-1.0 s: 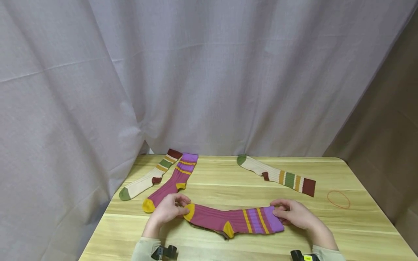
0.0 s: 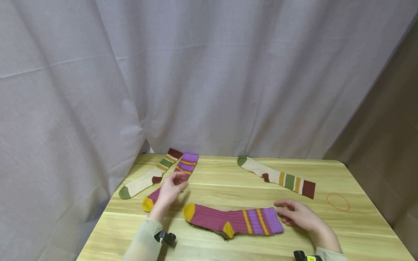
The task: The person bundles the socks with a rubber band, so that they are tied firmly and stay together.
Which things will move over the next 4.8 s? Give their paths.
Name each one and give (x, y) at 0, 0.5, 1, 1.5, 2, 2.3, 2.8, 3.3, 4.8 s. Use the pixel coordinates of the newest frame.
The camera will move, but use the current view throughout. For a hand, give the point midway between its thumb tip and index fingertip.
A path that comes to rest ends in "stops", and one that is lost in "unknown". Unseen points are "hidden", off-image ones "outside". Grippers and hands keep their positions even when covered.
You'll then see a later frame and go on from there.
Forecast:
magenta sock with purple and yellow stripes: (177, 178) (177, 178) (177, 178) (180, 179) (183, 183) (187, 185) (195, 187) (202, 189) (216, 193)
left hand: (194, 178) (192, 174) (193, 174) (195, 177) (201, 181) (206, 185) (216, 187) (223, 190) (232, 192)
right hand: (283, 206) (283, 205) (282, 205) (282, 204) (282, 202) (283, 200) (281, 198) (272, 195) (255, 196)

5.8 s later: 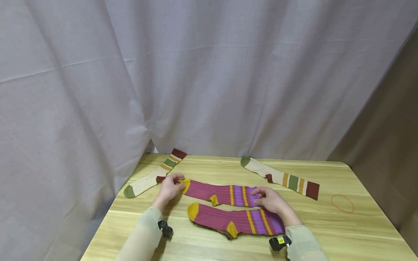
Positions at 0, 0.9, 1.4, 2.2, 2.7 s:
magenta sock with purple and yellow stripes: (221, 194) (222, 195) (222, 195) (225, 187) (233, 187)
right hand: (260, 196) (261, 194) (261, 193) (267, 184) (279, 183)

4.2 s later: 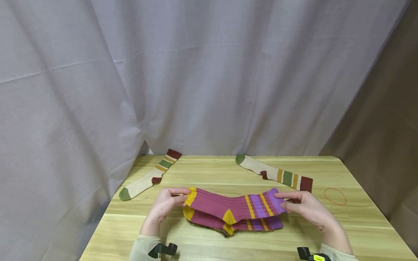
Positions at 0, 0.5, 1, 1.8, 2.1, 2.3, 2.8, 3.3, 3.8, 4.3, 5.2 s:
magenta sock with purple and yellow stripes: (234, 207) (234, 211) (233, 214) stops
left hand: (196, 193) (197, 196) (197, 197) (198, 205) (198, 206) (197, 207) (197, 211) (197, 211) (197, 208) (191, 189) (193, 188)
right hand: (284, 199) (285, 202) (283, 206) (282, 210) (283, 213) (282, 212) (282, 212) (282, 212) (282, 210) (280, 189) (269, 167)

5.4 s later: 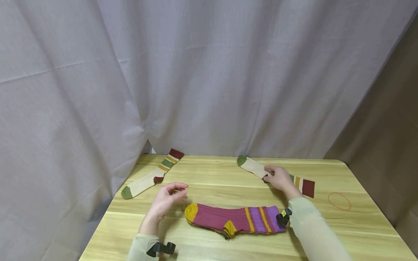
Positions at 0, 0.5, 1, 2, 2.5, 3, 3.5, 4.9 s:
cream sock with green and orange stripes: (274, 175) (264, 182) (252, 185) (243, 189) stops
left hand: (194, 188) (196, 189) (201, 188) (208, 184) (212, 183) stops
right hand: (271, 171) (261, 180) (249, 187) (259, 182) (282, 185) (282, 188) (282, 187) (279, 187)

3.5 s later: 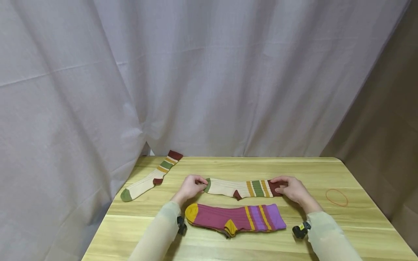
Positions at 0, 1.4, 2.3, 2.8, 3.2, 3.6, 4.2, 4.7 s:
cream sock with green and orange stripes: (242, 188) (242, 189) (238, 185) (235, 191) (236, 196) (238, 203) (238, 206) (238, 211)
left hand: (214, 184) (215, 183) (208, 178) (203, 180) (199, 185) (202, 191) (201, 194) (201, 198)
right hand: (280, 185) (277, 186) (277, 176) (277, 181) (279, 186) (281, 193) (283, 196) (284, 202)

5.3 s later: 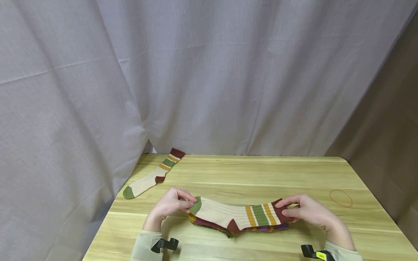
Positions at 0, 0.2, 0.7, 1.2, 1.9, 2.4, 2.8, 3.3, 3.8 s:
left hand: (202, 203) (203, 204) (202, 206) (201, 208) (200, 209) (200, 209) (195, 199) (188, 188) (175, 172)
right hand: (285, 209) (284, 211) (283, 209) (283, 211) (286, 212) (286, 213) (287, 208) (286, 201) (284, 201)

